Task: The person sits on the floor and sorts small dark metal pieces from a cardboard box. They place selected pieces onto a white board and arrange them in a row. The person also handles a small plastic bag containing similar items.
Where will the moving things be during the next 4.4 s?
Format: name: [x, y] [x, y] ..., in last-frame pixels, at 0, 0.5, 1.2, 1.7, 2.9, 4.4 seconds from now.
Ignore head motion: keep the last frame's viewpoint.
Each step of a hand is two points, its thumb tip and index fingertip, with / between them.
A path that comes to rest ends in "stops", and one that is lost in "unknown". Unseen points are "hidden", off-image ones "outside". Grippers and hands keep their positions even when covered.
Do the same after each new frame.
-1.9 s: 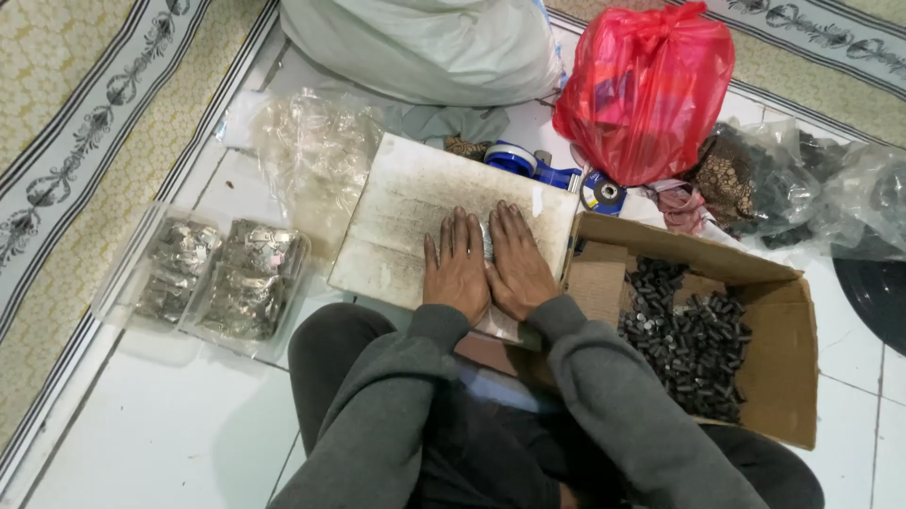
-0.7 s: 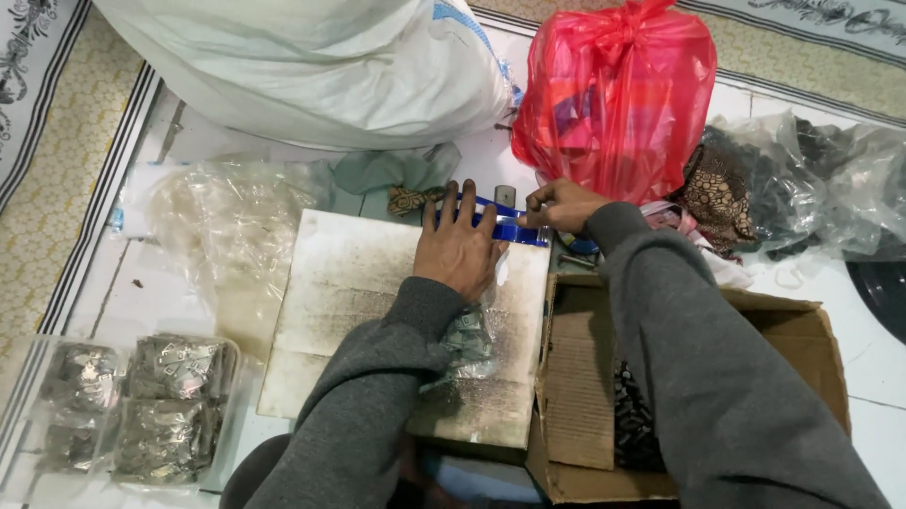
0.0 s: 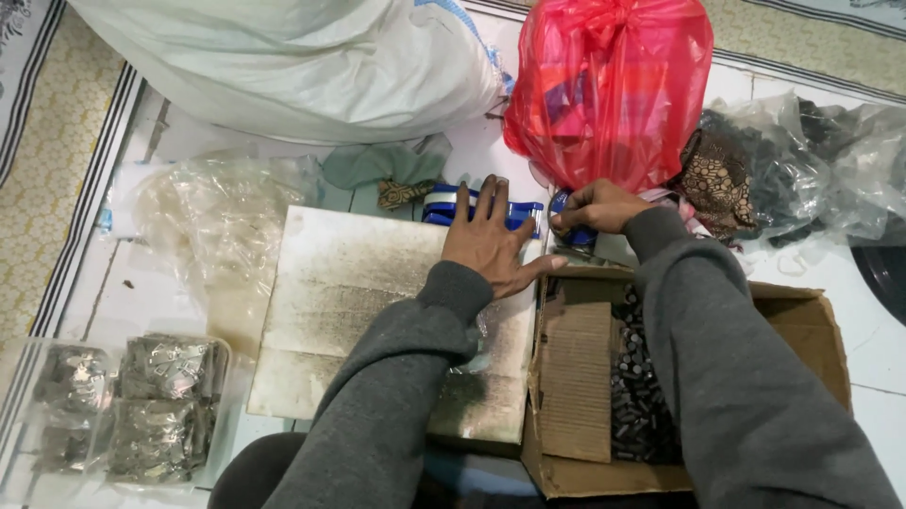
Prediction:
small clear plastic bag of metal pieces: [476, 344] [476, 344] [476, 344] [476, 344] [450, 330] [452, 341]
left hand: [564, 267]/[530, 226] [571, 271]/[533, 224] [527, 234]/[525, 200] [538, 285]/[528, 275] [427, 327]/[391, 284] [429, 349]/[418, 338]
right hand: [552, 224]/[561, 228] [538, 224]/[551, 229] [579, 238]/[575, 222] [556, 318]/[552, 294] [479, 304]/[488, 254] [472, 347]/[497, 284]

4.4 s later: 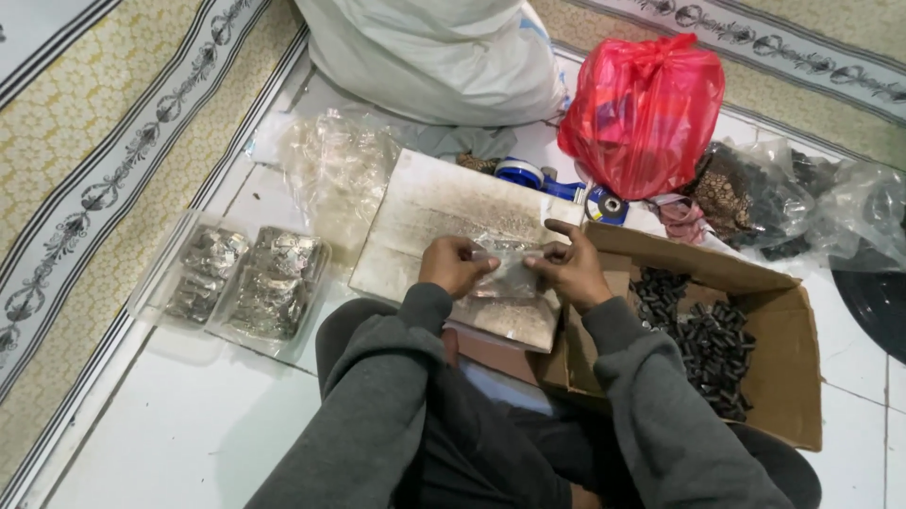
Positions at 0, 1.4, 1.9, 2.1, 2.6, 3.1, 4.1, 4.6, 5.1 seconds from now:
left hand: [491, 262]/[481, 257] [482, 279]/[465, 262] [479, 266]/[466, 265] [476, 259]/[464, 261] [485, 264]/[466, 264] [474, 278]/[462, 263] [470, 251]/[462, 254] [467, 247]/[461, 250] [476, 244]/[468, 248]
right hand: [524, 263]/[548, 223] [526, 284]/[554, 241] [524, 288]/[551, 246] [522, 276]/[555, 242] [523, 282]/[552, 248] [522, 284]/[551, 250] [522, 279]/[553, 249] [529, 252]/[559, 236] [517, 256]/[546, 230]

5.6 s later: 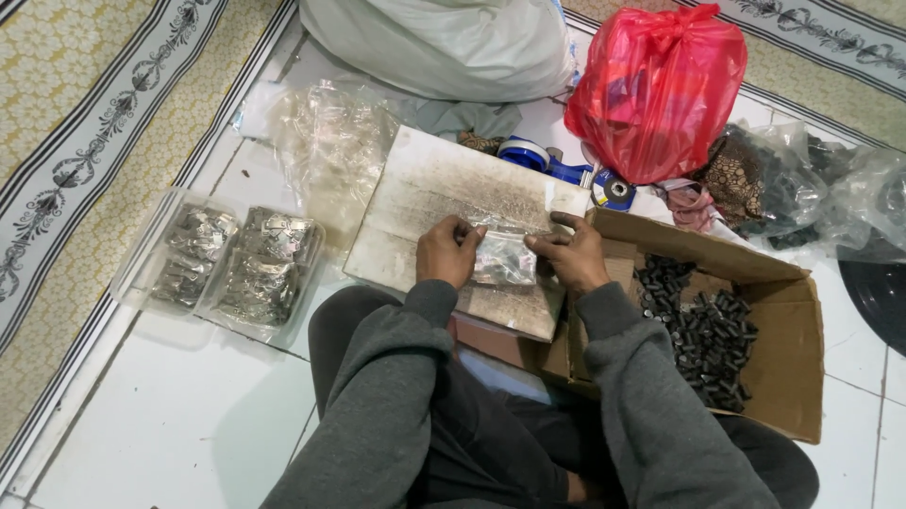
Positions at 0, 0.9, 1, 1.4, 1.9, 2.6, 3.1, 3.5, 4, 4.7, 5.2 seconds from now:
small clear plastic bag of metal pieces: [504, 257] [505, 254] [505, 253] [505, 252] [505, 252] [506, 252] [506, 255] [502, 256] [518, 236] [508, 257] [521, 252]
left hand: [479, 230]/[470, 235] [482, 234]/[471, 237] [480, 233]/[470, 237] [479, 232]/[471, 235] [480, 231]/[471, 236] [496, 248]/[468, 235] [497, 248]/[468, 237] [493, 232]/[459, 204] [495, 246]/[490, 228] [491, 264]/[475, 244] [532, 276]/[486, 228]
right hand: [528, 240]/[555, 218] [519, 233]/[528, 227] [511, 235]/[520, 228] [506, 235]/[516, 226] [505, 234]/[516, 220] [506, 220]/[518, 225] [507, 214]/[517, 214] [515, 232]/[513, 224] [524, 257]/[519, 236] [529, 256]/[532, 236] [524, 262]/[527, 212]

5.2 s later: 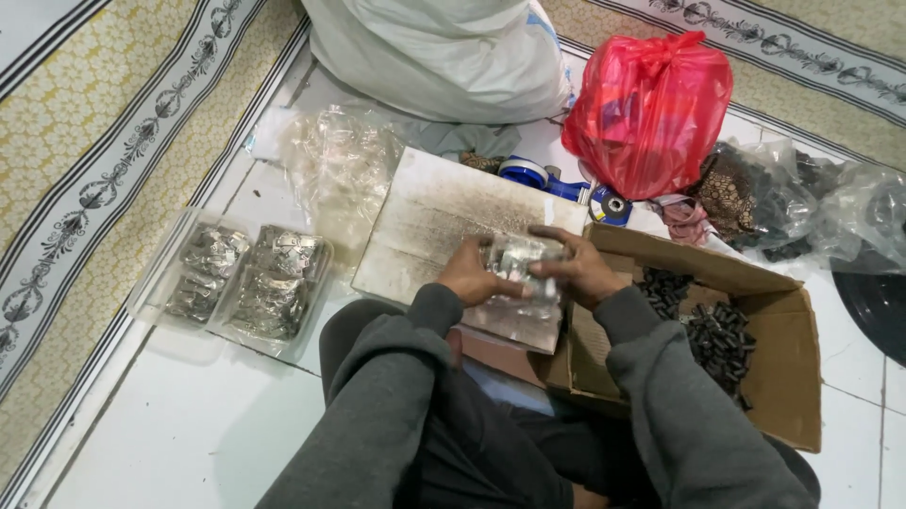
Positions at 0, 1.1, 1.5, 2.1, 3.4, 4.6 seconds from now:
small clear plastic bag of metal pieces: [521, 264] [506, 279] [321, 267] [191, 374] [192, 291] [202, 289]
left hand: [532, 286]/[488, 241] [509, 288]/[483, 266] [318, 270]/[303, 251] [169, 380]/[166, 374] [193, 294]/[172, 270] [190, 293]/[202, 271]
right hand: [525, 274]/[526, 226] [511, 256]/[517, 262] [345, 240]/[348, 241] [220, 353]/[236, 339] [212, 286]/[213, 278] [211, 294]/[209, 271]

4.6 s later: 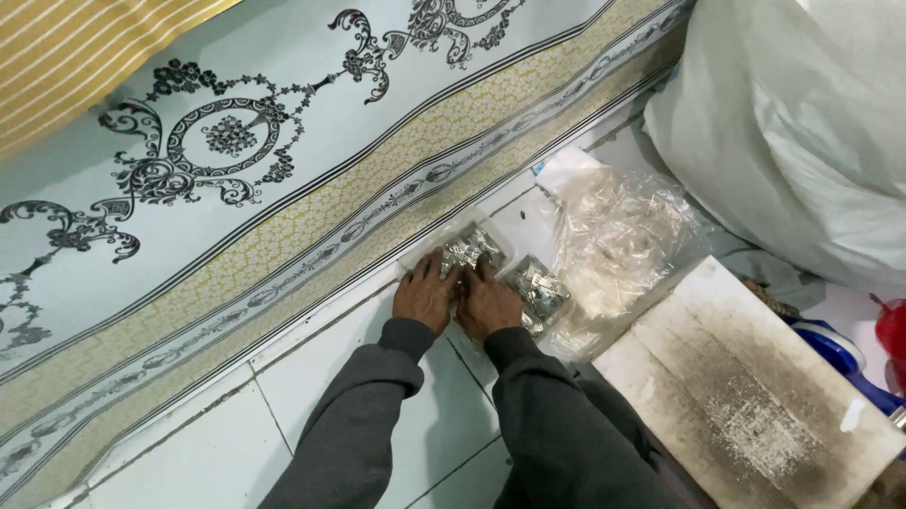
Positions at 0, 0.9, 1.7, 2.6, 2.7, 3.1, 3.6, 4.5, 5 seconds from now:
left hand: [447, 283]/[459, 265] [511, 353]/[486, 315] [638, 396]/[628, 366] outside outside outside outside outside outside
right hand: [460, 291]/[463, 268] [547, 293]/[549, 279] [674, 361]/[692, 334] outside outside outside outside outside outside

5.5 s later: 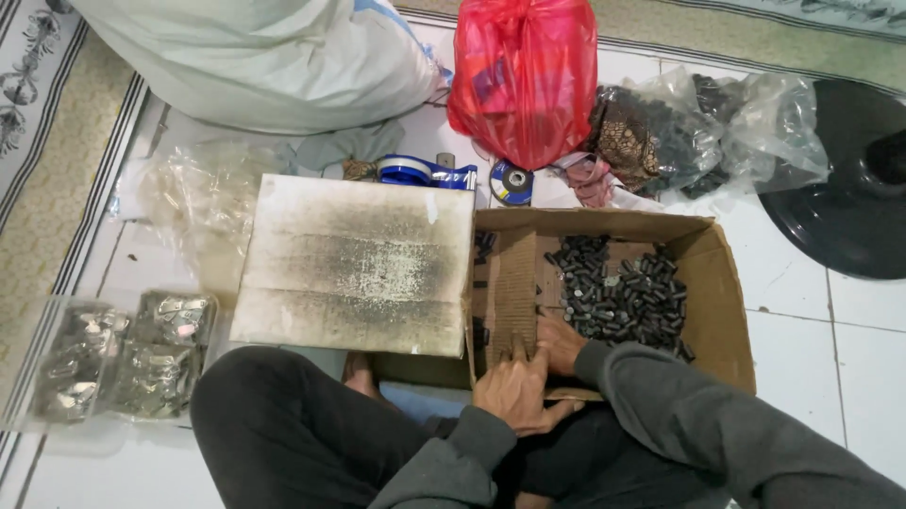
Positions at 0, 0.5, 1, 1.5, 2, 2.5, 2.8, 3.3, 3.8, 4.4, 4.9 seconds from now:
pile of small dark metal pieces: [623, 294] [621, 292] [607, 307] [620, 289] [624, 294] stops
left hand: [578, 404]/[547, 338] [582, 396]/[551, 341] [591, 411]/[543, 341] [544, 334]/[532, 315] [526, 353]/[505, 312] [525, 349]/[500, 306] [548, 389]/[524, 354] [540, 377]/[521, 386] [538, 376]/[522, 386] [546, 378]/[525, 385] [539, 370]/[522, 374]
right hand: [511, 348]/[503, 340] [542, 326]/[547, 304] [603, 313]/[604, 299] [568, 328]/[573, 321] [499, 330]/[489, 300] [509, 321]/[500, 300] [565, 294]/[571, 279] [548, 342]/[550, 317] [551, 369]/[556, 347] [562, 337]/[575, 332] [572, 285]/[578, 271]

